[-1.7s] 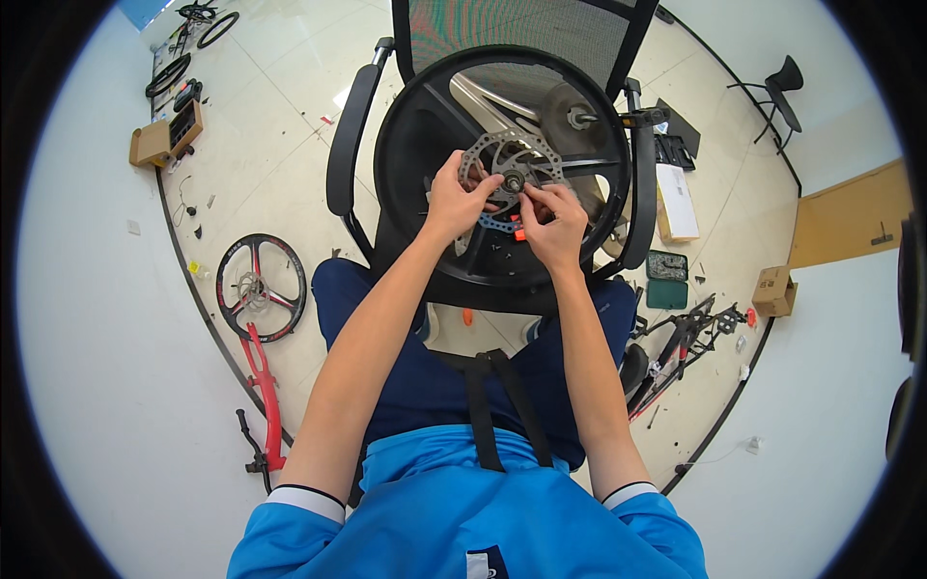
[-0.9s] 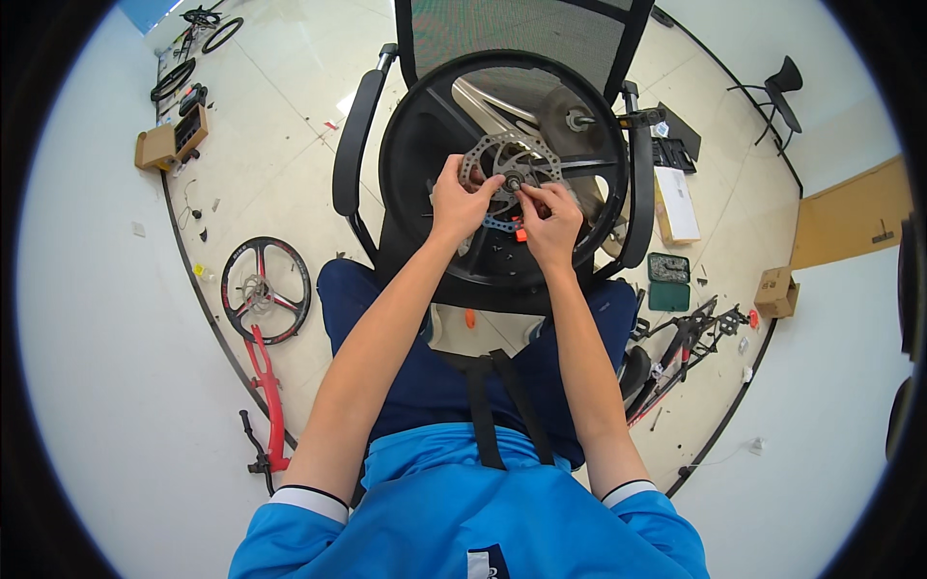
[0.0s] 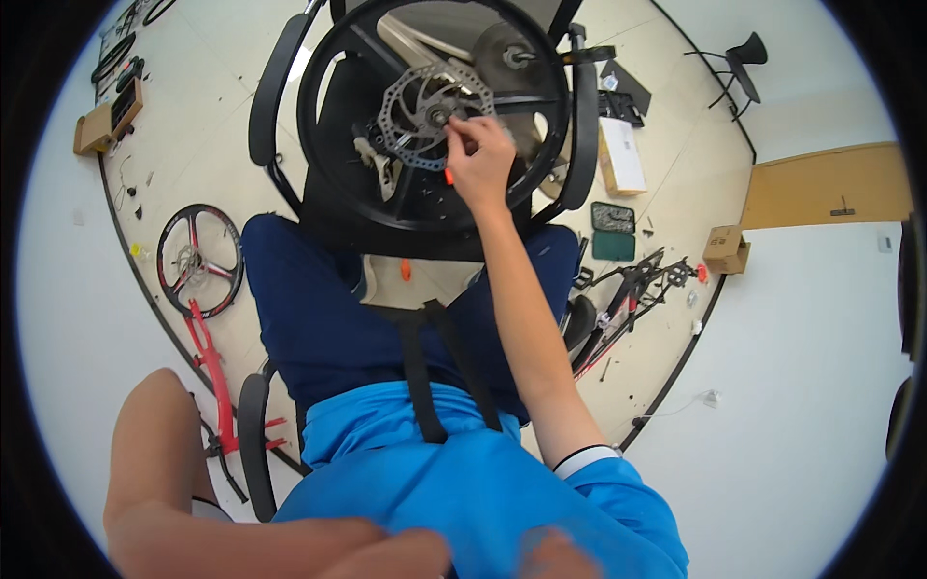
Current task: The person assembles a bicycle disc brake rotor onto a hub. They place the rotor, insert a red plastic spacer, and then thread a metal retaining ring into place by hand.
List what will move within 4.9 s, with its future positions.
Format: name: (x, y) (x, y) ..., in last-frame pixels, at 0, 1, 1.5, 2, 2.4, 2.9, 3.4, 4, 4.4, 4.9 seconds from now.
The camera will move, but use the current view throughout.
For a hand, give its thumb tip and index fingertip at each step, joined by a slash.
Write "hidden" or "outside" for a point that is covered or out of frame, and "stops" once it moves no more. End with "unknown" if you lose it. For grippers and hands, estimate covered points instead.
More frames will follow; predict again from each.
silver disc brake rotor: (437, 116) (422, 117) (429, 119) (431, 119) (430, 117) (432, 118) (430, 120) (430, 125) (426, 123) (423, 129)
left hand: (526, 476)/(535, 495) (520, 478)/(538, 484) (441, 194)/(437, 178) (440, 157)/(447, 129) (438, 146)/(448, 130) (436, 146)/(454, 127) (447, 140)/(446, 131) (363, 163)/(373, 157) (362, 100)/(385, 123) (405, 119)/(394, 144)
right hand: (444, 131)/(447, 125) (435, 129)/(437, 122) (447, 136)/(449, 126) (446, 139)/(451, 131) (451, 137)/(458, 133) (458, 137)/(459, 130) (476, 115)/(488, 116) (472, 108)/(470, 115) (467, 111)/(461, 116) (464, 116)/(460, 122)

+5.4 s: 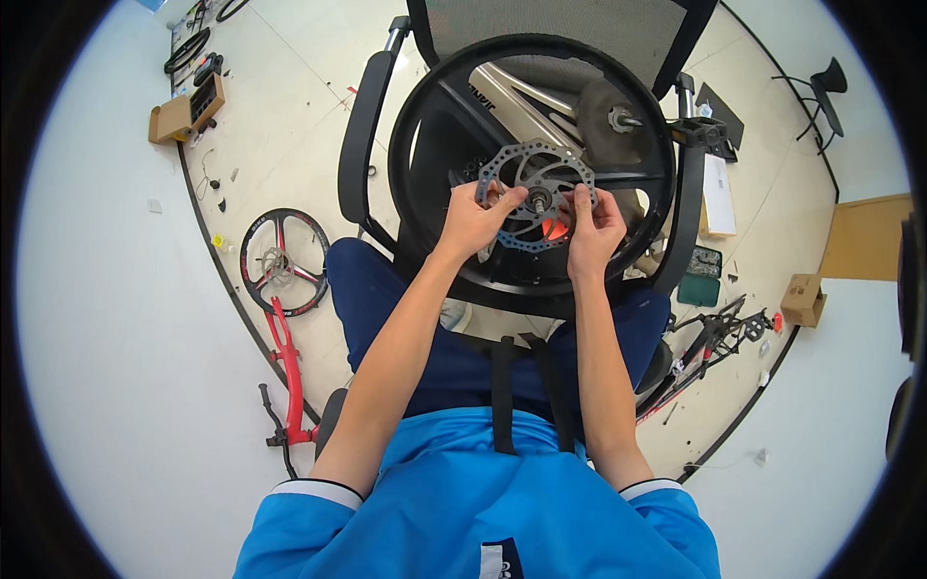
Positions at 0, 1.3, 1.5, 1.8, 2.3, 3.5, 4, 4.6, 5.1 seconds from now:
silver disc brake rotor: (536, 198) (544, 186) (543, 184) (540, 180) (541, 177) (547, 163) (525, 173) (539, 178) (530, 186)
black three-spoke bicycle wheel: (532, 171) (534, 169) (533, 166) (534, 164) (537, 165) (541, 155) (535, 160) (533, 168) (530, 172)
left hand: (521, 189)/(503, 213) (527, 160)/(514, 180) (530, 156)/(511, 178) (527, 151)/(508, 175) (526, 144)/(511, 167) (526, 142)/(507, 142) (499, 154)/(483, 159) (512, 163)/(497, 162) (503, 169)/(506, 175)
right hand: (580, 186)/(575, 189) (590, 183)/(580, 192) (588, 186)/(577, 195) (586, 181)/(572, 188) (588, 182)/(578, 186) (593, 170)/(581, 173) (572, 176)/(563, 179) (584, 177)/(568, 182) (575, 183)/(561, 190)

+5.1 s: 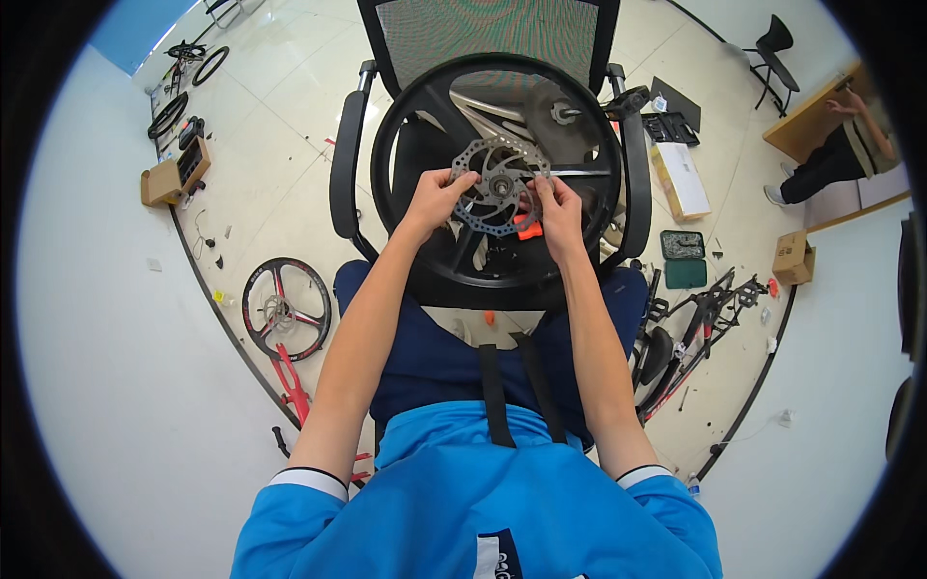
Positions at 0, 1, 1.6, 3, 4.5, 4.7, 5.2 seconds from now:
thin metal hex key: hidden hidden hidden hidden (523, 320) (527, 318) (505, 312)
left hand: (474, 176)/(478, 182) (475, 178)/(478, 190) (472, 178)/(464, 193) (475, 177)/(465, 184) (486, 317)/(485, 328) (478, 309)/(485, 323) (486, 301)/(493, 320)
right hand: (538, 176)/(527, 186) (540, 179)/(529, 188) (547, 188)/(540, 189) (544, 194)/(542, 193) (541, 314)/(531, 309) (543, 299)/(533, 300) (528, 299)/(516, 307)

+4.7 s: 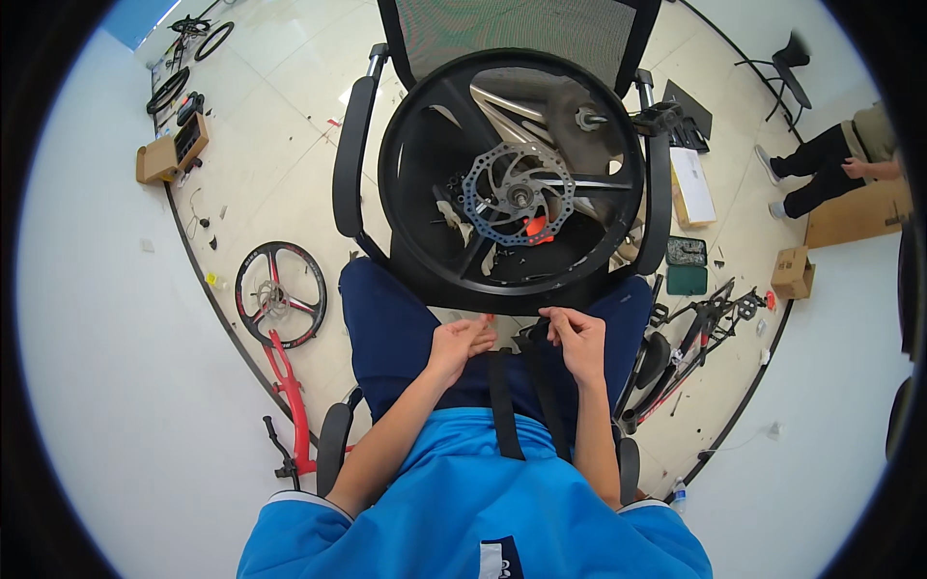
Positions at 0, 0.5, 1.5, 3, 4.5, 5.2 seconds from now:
thin metal hex key: (533, 327) (510, 318) hidden hidden hidden hidden
left hand: (482, 312)/(487, 327) (490, 305)/(496, 324) (485, 306)/(491, 304) (497, 224)/(492, 219) (510, 261)/(513, 264) (520, 256)/(518, 256)
right hand: (551, 310)/(540, 310) (536, 309)/(523, 315) (484, 328)/(494, 328) (539, 221)/(536, 230) (518, 270)/(527, 265) (517, 266)/(520, 275)

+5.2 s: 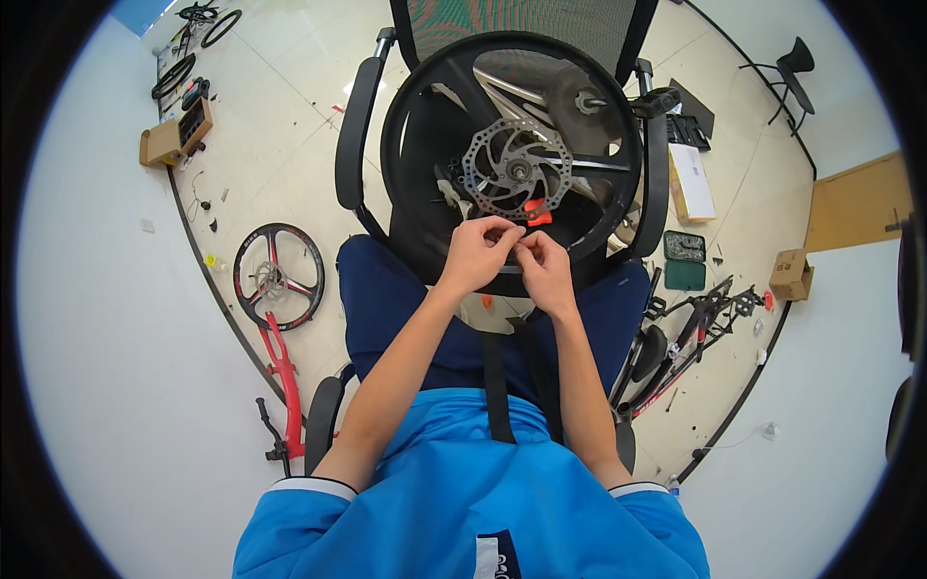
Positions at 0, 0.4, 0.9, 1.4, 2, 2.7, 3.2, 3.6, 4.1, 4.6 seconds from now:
thin metal hex key: hidden (521, 286) (512, 259) hidden hidden hidden hidden hidden hidden hidden
left hand: (518, 233)/(516, 234) (513, 227)/(517, 230) (514, 192)/(518, 201) (509, 182)/(505, 190) (498, 186)/(501, 192) (462, 161)/(461, 160) (464, 158)/(463, 158) (464, 157)/(458, 156) (512, 168)/(510, 161) (514, 164)/(512, 158)
right hand: (515, 243)/(518, 252) (513, 238)/(515, 245) (514, 204)/(511, 209) (511, 196)/(509, 202) (558, 197)/(566, 203) (559, 178)/(555, 190) (556, 184)/(554, 197) (556, 181)/(555, 196) (555, 180)/(554, 195) (555, 170)/(560, 173)

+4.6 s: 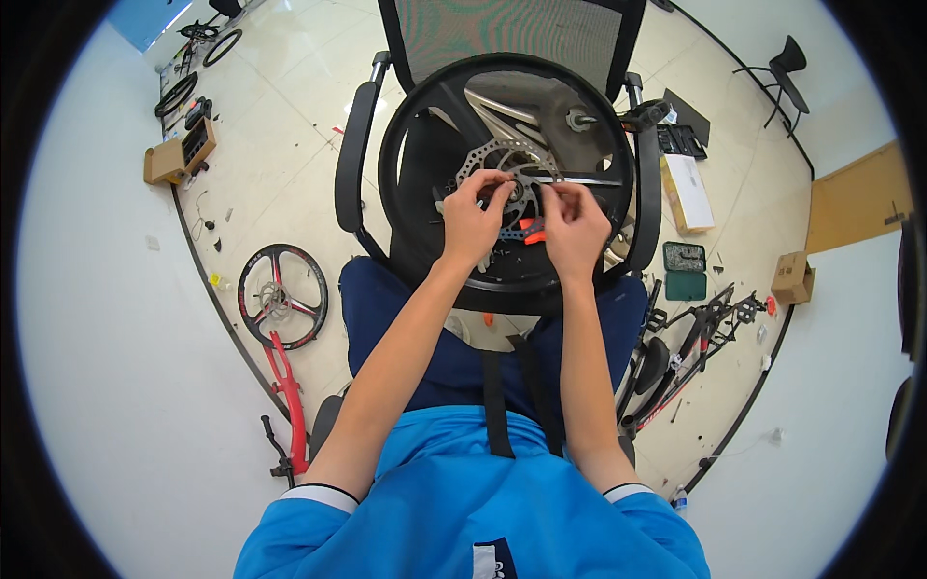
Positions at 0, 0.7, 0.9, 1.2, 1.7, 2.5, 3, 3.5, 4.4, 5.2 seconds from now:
thin metal hex key: hidden hidden hidden hidden hidden hidden hidden hidden (557, 232) (577, 196)
left hand: (508, 185)/(506, 179) (514, 170)/(512, 173) (513, 168)/(509, 166) (527, 211)/(517, 184) (519, 209)/(518, 175) (520, 206)/(519, 173) (524, 197)/(525, 185) (528, 194)/(527, 185) stops
right hand: (548, 189)/(553, 192) (516, 178)/(519, 174) (521, 176)/(522, 170) (531, 168)/(532, 165) (543, 198)/(542, 186) (532, 199)/(530, 181) (530, 197)/(531, 177) (539, 198)/(538, 181) (578, 218)/(568, 202) (545, 188)/(541, 186)

